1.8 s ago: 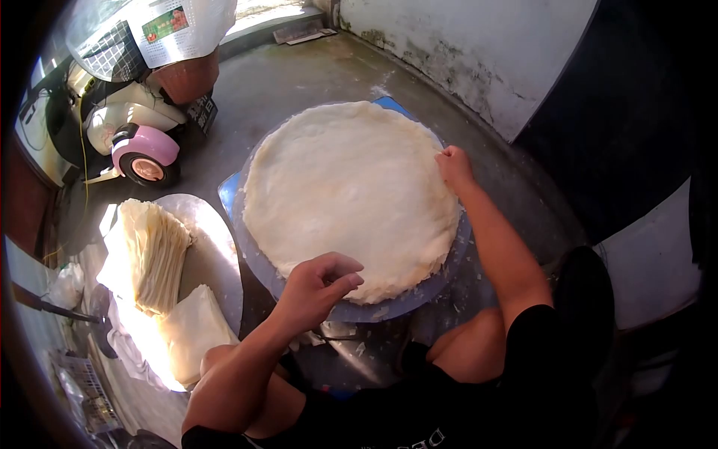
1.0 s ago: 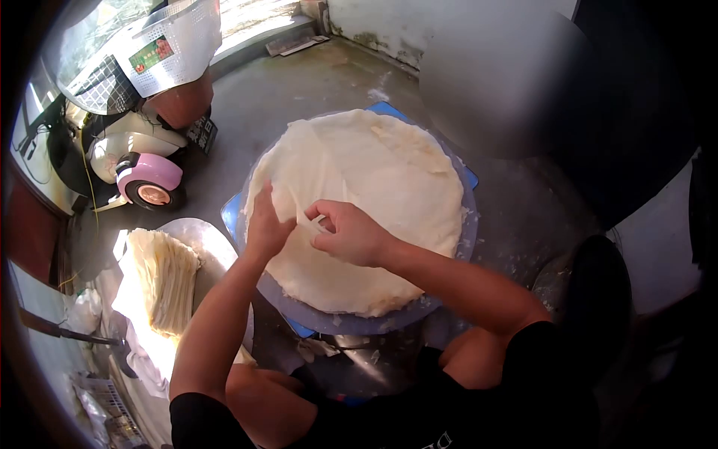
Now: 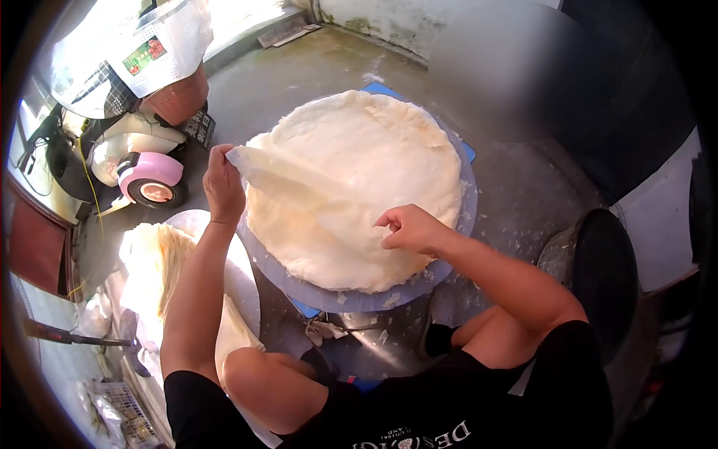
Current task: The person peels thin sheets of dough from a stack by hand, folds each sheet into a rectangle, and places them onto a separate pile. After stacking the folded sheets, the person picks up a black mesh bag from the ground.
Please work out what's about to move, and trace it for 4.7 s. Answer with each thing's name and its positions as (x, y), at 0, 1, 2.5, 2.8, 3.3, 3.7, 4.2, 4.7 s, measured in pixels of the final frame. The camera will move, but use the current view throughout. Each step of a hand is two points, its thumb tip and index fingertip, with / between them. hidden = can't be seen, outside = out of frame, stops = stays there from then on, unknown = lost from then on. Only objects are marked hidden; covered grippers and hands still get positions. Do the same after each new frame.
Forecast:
thin dough sheet: (314, 208) (227, 315) (362, 219) (345, 189) (347, 189) (349, 185) (361, 206) (380, 203)
right hand: (384, 246)/(379, 233) (471, 200)/(461, 184) (482, 243)/(476, 240) (414, 125)/(415, 126) (433, 167)/(440, 155) (431, 163)/(433, 160) (467, 177)/(469, 176) (431, 172)/(430, 160)

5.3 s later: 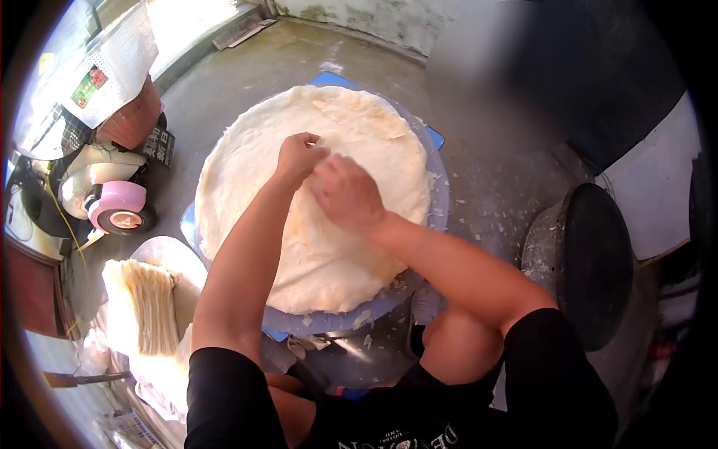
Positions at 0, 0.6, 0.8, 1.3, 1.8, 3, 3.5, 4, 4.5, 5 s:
thin dough sheet: (325, 236) (295, 231) (293, 231) (339, 223) (337, 206) (139, 424) (189, 382) (230, 429) stops
left hand: (325, 151)/(322, 144) (239, 296)/(245, 301) (228, 285)/(233, 288) (298, 218)/(292, 214) (342, 234)/(332, 209) (194, 428)/(202, 395) (204, 412)/(207, 405) (189, 372)/(197, 362) (333, 372)/(332, 371) (342, 379)/(340, 372)
right hand: (315, 187)/(320, 175) (314, 218)/(316, 177) (316, 236)/(315, 198) (308, 304)/(306, 265) (338, 287)/(348, 281) (119, 389)/(107, 361) (177, 337)/(167, 323) (545, 358)/(540, 360) outside outside/(424, 447)

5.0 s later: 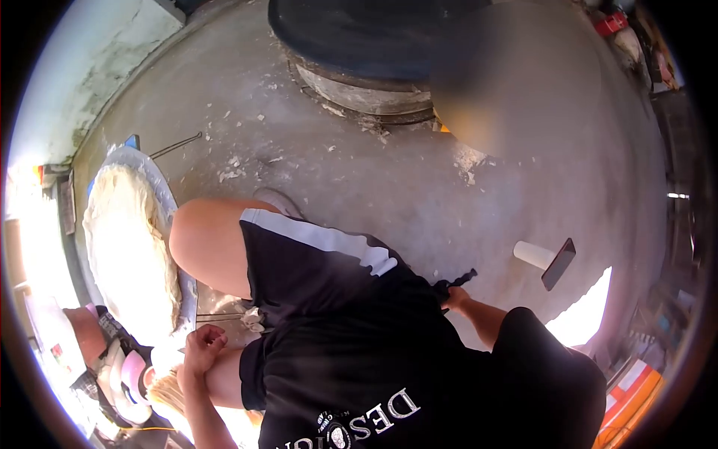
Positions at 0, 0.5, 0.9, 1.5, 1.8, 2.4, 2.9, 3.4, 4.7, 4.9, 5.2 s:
black mesh bag: (441, 295) (443, 288) (424, 243) (73, 314) (95, 314) (139, 306) (194, 237) (309, 159) (402, 216) stops
left hand: (223, 339)/(220, 335) (225, 344)/(220, 334) (216, 337)/(211, 324) (181, 336)/(147, 239) (169, 259)/(181, 217) (185, 271)/(216, 236) (236, 224)/(274, 209) (232, 336)/(248, 309) (216, 340)/(226, 322) (215, 340)/(224, 319) (211, 347)/(219, 327)
right hand: (437, 309)/(446, 298) (447, 297)/(450, 294) (452, 250)/(447, 246) unknown

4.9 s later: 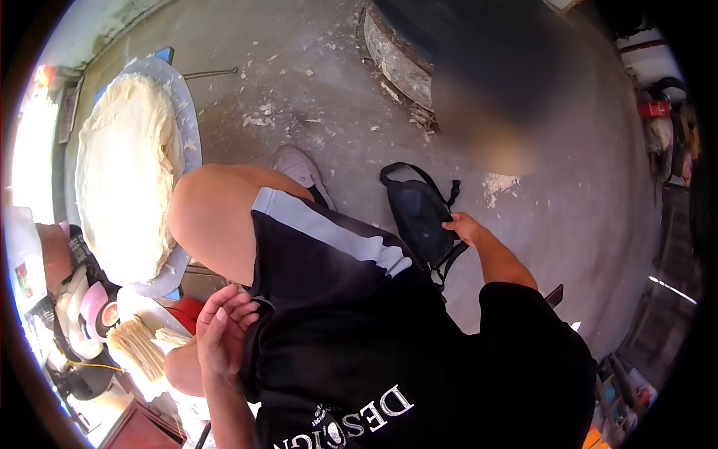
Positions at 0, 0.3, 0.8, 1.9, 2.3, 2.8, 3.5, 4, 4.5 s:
thin dough sheet: (127, 177) (127, 177) (127, 177) (145, 173) (134, 184) (107, 246) (109, 313) (73, 288) (30, 230)
black mesh bag: (422, 220) (421, 217) (315, 293) hidden hidden hidden hidden hidden hidden
left hand: (220, 312)/(232, 287) (212, 318)/(223, 294) (131, 310)/(133, 293) (144, 292)/(135, 275) (143, 289)/(134, 271) (119, 266)/(107, 259) (87, 359)/(80, 355) unknown
right hand: (441, 224)/(437, 223) (445, 220)/(448, 214) (115, 151)/(110, 137) (106, 116)/(111, 109) (99, 147)/(99, 143) (96, 268)/(89, 261) (91, 353)/(89, 346) unknown

